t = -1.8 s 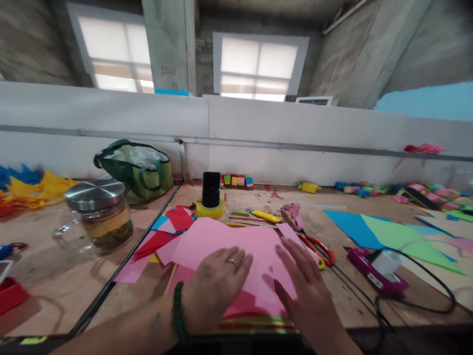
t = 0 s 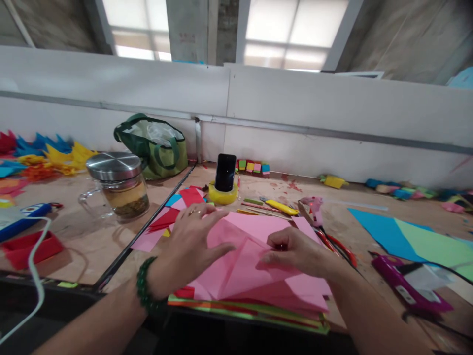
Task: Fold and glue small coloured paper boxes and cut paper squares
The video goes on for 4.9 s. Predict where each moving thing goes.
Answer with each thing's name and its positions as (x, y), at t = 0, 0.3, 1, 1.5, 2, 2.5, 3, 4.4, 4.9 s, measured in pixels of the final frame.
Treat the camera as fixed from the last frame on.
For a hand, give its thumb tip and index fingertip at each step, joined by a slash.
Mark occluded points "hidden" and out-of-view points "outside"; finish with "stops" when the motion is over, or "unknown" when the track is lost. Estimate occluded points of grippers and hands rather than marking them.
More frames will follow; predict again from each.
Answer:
pink paper sheet: (248, 266) (241, 272) (242, 289) (254, 257) (258, 265) (261, 269) (260, 272) (262, 281) (262, 283)
left hand: (235, 243)/(231, 214) (253, 256)/(248, 249) (254, 268)/(250, 269) (256, 231)/(246, 239) (259, 238)/(252, 247) (263, 243)/(256, 250) (262, 248)/(258, 255) (264, 254)/(259, 259) (264, 256)/(260, 259)
right hand: (261, 260)/(285, 258) (261, 261)/(290, 266) (266, 271)/(295, 286) (310, 223)/(296, 214) (295, 227)/(292, 229) (294, 230)/(295, 227) (303, 230)/(311, 216) (323, 231)/(335, 216) (326, 233)/(341, 216)

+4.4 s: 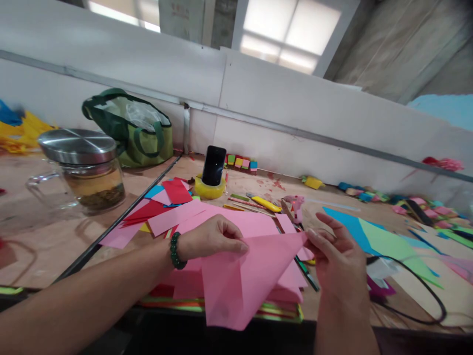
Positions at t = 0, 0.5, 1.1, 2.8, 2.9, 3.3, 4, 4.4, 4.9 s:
pink paper sheet: (245, 276) (245, 279) (230, 293) (232, 276) (240, 277) (240, 277) (229, 261) (228, 256) (229, 249)
left hand: (250, 250)/(245, 255) (250, 252)/(245, 256) (243, 269)/(238, 272) (228, 344)/(228, 272) (228, 342)/(229, 272) (215, 335)/(215, 273) (212, 324)/(211, 272) (211, 328)/(209, 272) (203, 310)/(202, 271)
right hand: (308, 229)/(318, 214) (309, 230)/(322, 215) (260, 267)/(246, 250) unknown

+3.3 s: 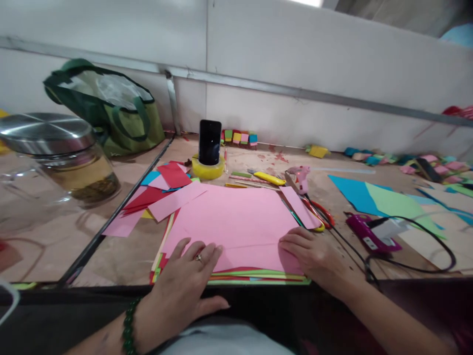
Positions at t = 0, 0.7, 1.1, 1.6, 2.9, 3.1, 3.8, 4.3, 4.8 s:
pink paper sheet: (248, 251) (235, 238) (234, 234) (235, 227) (238, 235) (235, 238) (238, 242) stops
left hand: (229, 303)/(222, 250) (225, 294)/(219, 250) (224, 298)/(217, 250) (215, 284)/(210, 250) (218, 241)/(197, 247) (219, 239)/(197, 247) (217, 243)/(198, 247) stops
right hand: (292, 247)/(277, 250) (251, 219)/(248, 209) (237, 222)/(242, 213) (243, 220)/(254, 219) (256, 244)/(262, 233) (257, 245)/(263, 220) (259, 249)/(261, 219) (260, 253)/(261, 221) (260, 255)/(262, 221)

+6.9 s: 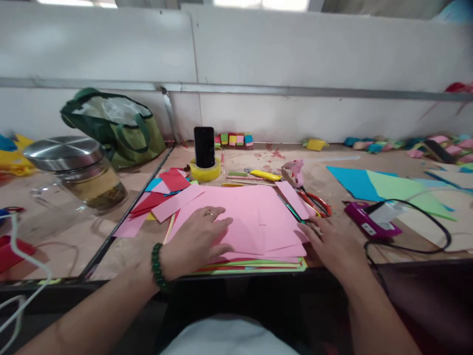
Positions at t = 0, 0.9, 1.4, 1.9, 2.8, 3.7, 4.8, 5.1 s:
green utility knife: (297, 216) (303, 247) (307, 264) (304, 261) (285, 274) (269, 278) (267, 272) (262, 273)
left hand: (230, 248)/(231, 224) (240, 239)/(236, 233) (236, 237)/(234, 233) (238, 238)/(236, 233) (243, 261)/(256, 240) unknown
right hand: (303, 225)/(307, 222) (318, 254)/(312, 247) (313, 270)/(311, 263) (313, 265)/(307, 269) (299, 275)/(306, 293) (287, 277)/(299, 300) (284, 273)/(295, 289) (278, 272)/(289, 290)

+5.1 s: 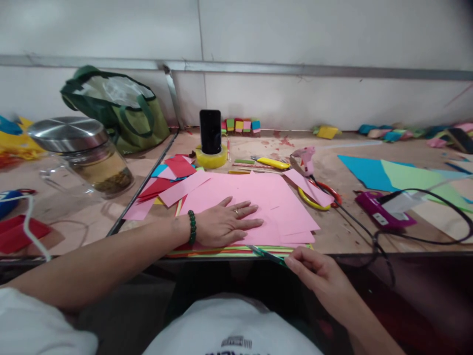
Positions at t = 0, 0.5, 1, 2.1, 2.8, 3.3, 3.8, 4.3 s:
green utility knife: (272, 257) (284, 257) (283, 257) (256, 260) (248, 260) (239, 259) (227, 263) (325, 200)
left hand: (249, 236)/(265, 222) (251, 246)/(255, 211) (245, 229)/(260, 215) stops
right hand: (288, 258)/(298, 275) (300, 257)/(308, 275) (296, 256)/(303, 275) (278, 258)/(288, 274) (276, 257)/(285, 275) (265, 258)/(279, 276) (260, 260)/(274, 279) (336, 217)/(332, 218)

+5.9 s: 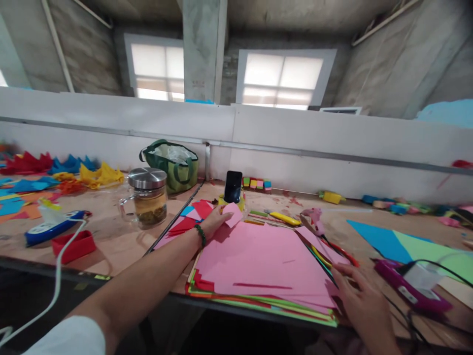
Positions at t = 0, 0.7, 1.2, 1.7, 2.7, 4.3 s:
pink paper sheet: (259, 261) (261, 267) (265, 242) (257, 234) (262, 228) (263, 245)

